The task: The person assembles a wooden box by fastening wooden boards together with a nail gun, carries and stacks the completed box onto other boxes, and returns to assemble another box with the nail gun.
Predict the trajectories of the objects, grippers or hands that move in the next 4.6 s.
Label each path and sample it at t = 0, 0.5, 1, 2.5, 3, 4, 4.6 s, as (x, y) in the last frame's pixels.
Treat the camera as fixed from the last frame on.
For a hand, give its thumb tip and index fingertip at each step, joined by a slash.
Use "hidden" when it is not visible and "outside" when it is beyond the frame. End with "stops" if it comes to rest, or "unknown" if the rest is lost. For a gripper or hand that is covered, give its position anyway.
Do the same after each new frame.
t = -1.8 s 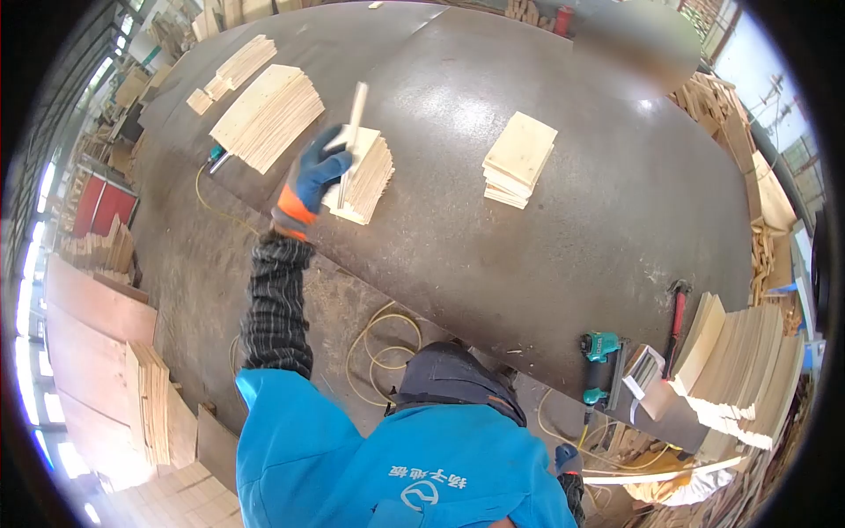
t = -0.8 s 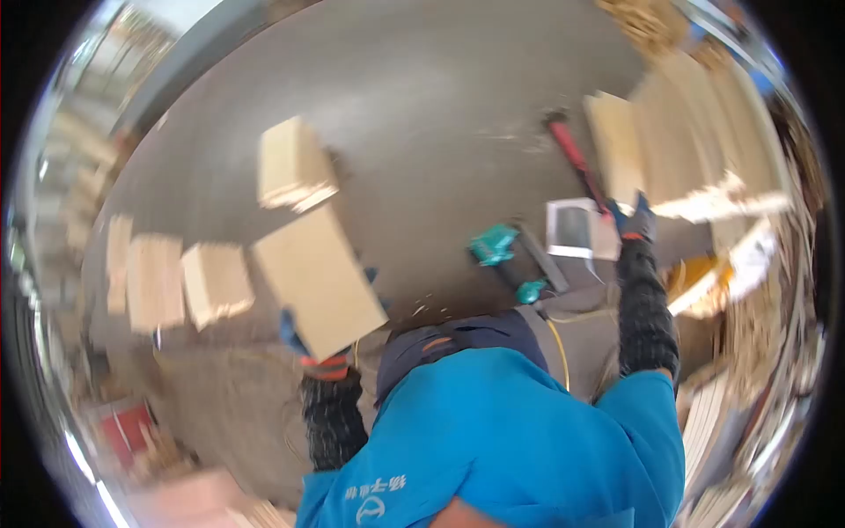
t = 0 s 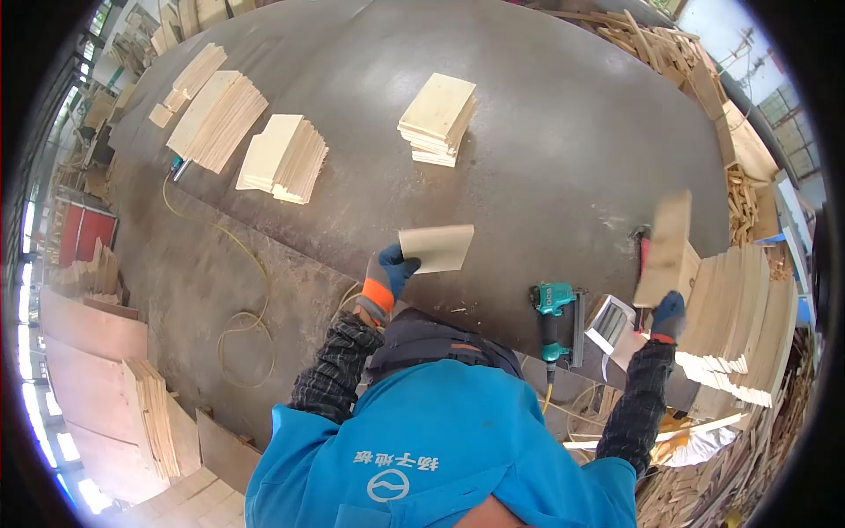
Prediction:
small plywood end board: (437, 247) (454, 248) (435, 238) (432, 242) (427, 236) (439, 236) (438, 233)
long plywood side board: (664, 248) (475, 111) (441, 150) (436, 156) (440, 165) stops
left hand: (417, 262)/(419, 246) (432, 256)/(433, 244) (437, 247)/(440, 236) (432, 248)/(436, 239) (420, 241)/(420, 222) (418, 235)/(421, 231) (413, 232)/(412, 221)
right hand: (671, 293)/(668, 296) (515, 191)/(526, 166) (431, 236)/(446, 209) (447, 241)/(446, 207) (467, 234)/(487, 207) (471, 237)/(473, 211) (471, 234)/(472, 212)

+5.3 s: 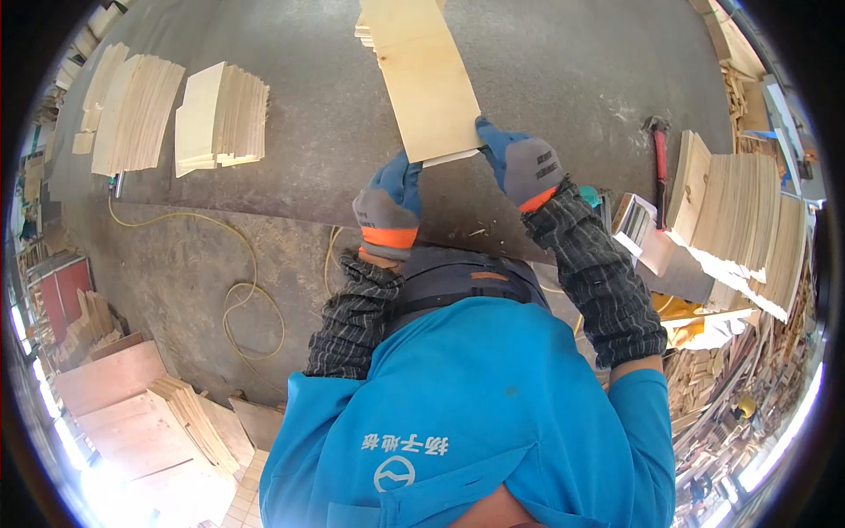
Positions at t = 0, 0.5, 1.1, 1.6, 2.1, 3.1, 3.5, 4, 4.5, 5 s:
small plywood end board: (452, 157) (449, 156) (445, 158) (448, 158) (448, 157) hidden hidden hidden hidden (401, 158)
teal pneumatic nail gun: (593, 199) (593, 199) (593, 199) (593, 199) (593, 199) (551, 190) (278, 110) (278, 113) (265, 109) (418, 144)
left hand: (411, 165)/(409, 149) (412, 163)/(408, 149) (419, 111)/(399, 97) (419, 110)/(419, 111) (420, 108)/(419, 111) (424, 108)/(426, 112) (426, 110)/(429, 114) (427, 110)/(429, 115) (428, 110)/(431, 114) (415, 164)/(390, 123)
right hand: (488, 151)/(483, 125) (486, 146)/(483, 127) (487, 145)/(482, 125) (489, 151)/(484, 128) (575, 190)/(596, 168) (598, 221)/(595, 224) (529, 211)/(525, 188) (519, 205)/(516, 187) (521, 200)/(517, 184) (566, 233)/(564, 209)

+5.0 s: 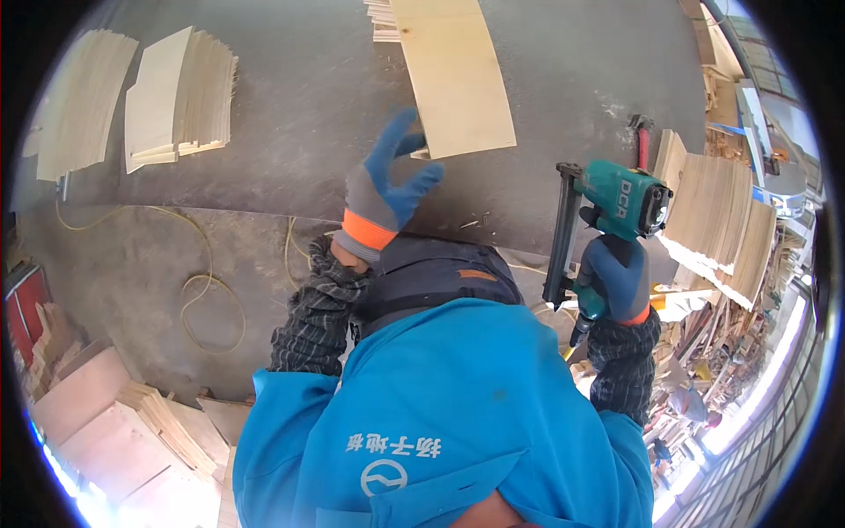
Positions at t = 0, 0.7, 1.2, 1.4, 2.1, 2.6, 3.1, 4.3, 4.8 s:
teal pneumatic nail gun: (609, 224) (590, 224) (554, 206) (549, 202) (531, 196) (514, 193) (512, 190) (546, 189) (556, 189)
left hand: (437, 162)/(409, 112) (437, 162)/(434, 143) stops
right hand: (593, 247)/(586, 220) (575, 253)/(566, 237) (538, 247)/(539, 241) (531, 241)/(533, 235) (517, 234)/(520, 224) (502, 233)/(503, 224) (502, 232)/(499, 222) (534, 225)/(523, 199) (547, 220)/(535, 191)

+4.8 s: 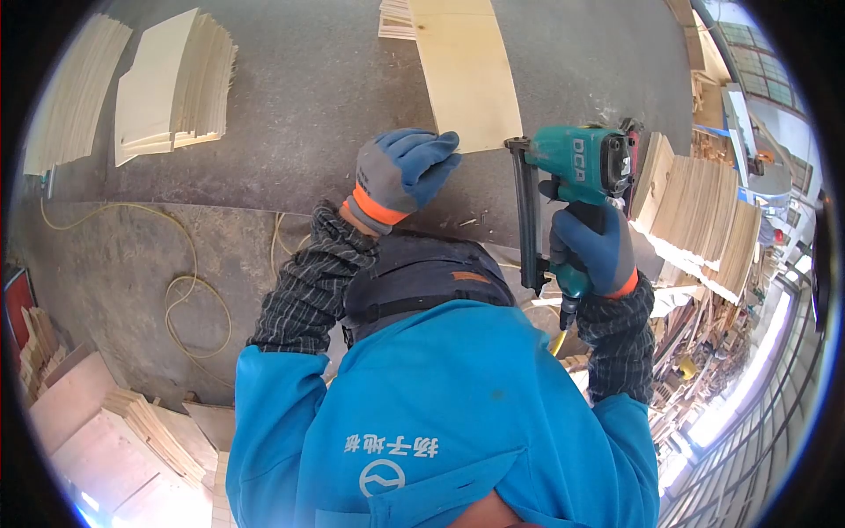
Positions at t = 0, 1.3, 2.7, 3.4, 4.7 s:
small plywood end board: hidden hidden hidden (533, 121) (560, 54)
long plywood side board: (467, 69) (467, 69) (551, 106) (606, 171) (589, 133)
teal pneumatic nail gun: (572, 189) (570, 188) (560, 204) (569, 213) (569, 213)
small plywood end board: hidden hidden outside outside (433, 128)
left hand: (454, 159)/(451, 144) (452, 158)/(450, 145) (506, 134)/(503, 115) (582, 111)/(592, 63) (396, 184)/(397, 102)
right hand: (561, 217)/(548, 190) (562, 215)/(548, 194) (609, 203)/(603, 186) (644, 254)/(633, 235) (582, 223)/(574, 204)

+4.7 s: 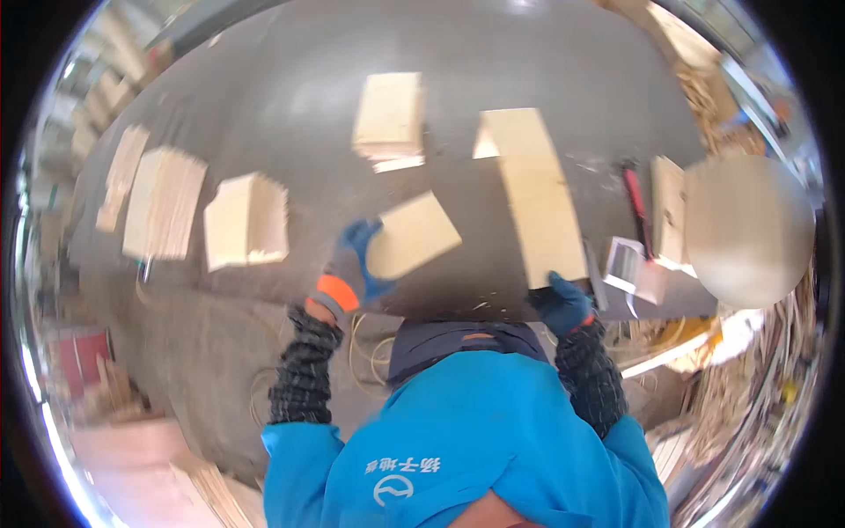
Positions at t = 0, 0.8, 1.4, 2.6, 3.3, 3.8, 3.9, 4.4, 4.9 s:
small plywood end board: (486, 141) (556, 155) hidden hidden hidden hidden hidden hidden hidden
long plywood side board: (537, 195) (527, 211) (555, 196) (523, 188) (513, 185) (516, 188) (515, 187) (511, 188) (512, 193)
small plywood end board: (413, 235) (470, 257) (496, 252) (473, 249) (468, 252) (464, 255) (465, 256) hidden hidden
left hand: (389, 280)/(375, 223) (468, 289)/(501, 244) (489, 276)/(530, 252) (488, 251)/(492, 234) (483, 257)/(485, 247) (484, 266)/(476, 233) (482, 270)/(475, 235) (475, 269)/(480, 251) (479, 273)/(484, 257)
right hand: (555, 277)/(547, 263) (516, 280)/(511, 276) (556, 255)/(544, 254) (528, 260)/(508, 273) (507, 257)/(494, 271) (537, 276)/(548, 249) (537, 274)/(545, 249) (544, 275)/(538, 251) (538, 275)/(535, 258)

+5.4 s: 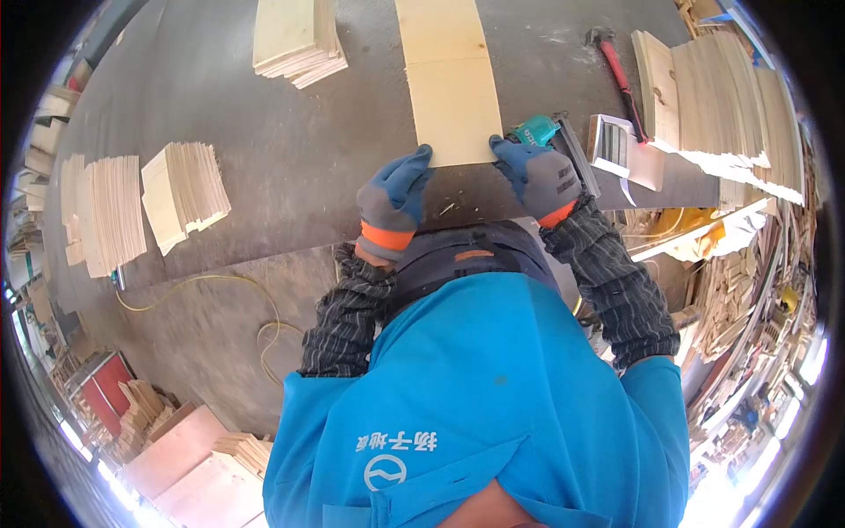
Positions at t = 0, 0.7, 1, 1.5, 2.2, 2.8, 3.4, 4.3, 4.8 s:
teal pneumatic nail gun: (549, 139) (549, 139) (549, 139) (549, 139) (549, 139) (549, 139) (571, 147) (549, 198) (550, 197)
left hand: (426, 173)/(427, 154) (425, 167)/(429, 155) (424, 169)/(429, 156) (430, 175)/(425, 152) (469, 167)/(473, 149) stops
right hand: (507, 164)/(496, 139) (509, 163)/(496, 136) (507, 163)/(495, 138) (510, 166)/(497, 139) (510, 171)/(502, 144) (554, 173)/(573, 145) (571, 174)/(576, 152) (536, 242)/(530, 246) (534, 235)/(526, 208)

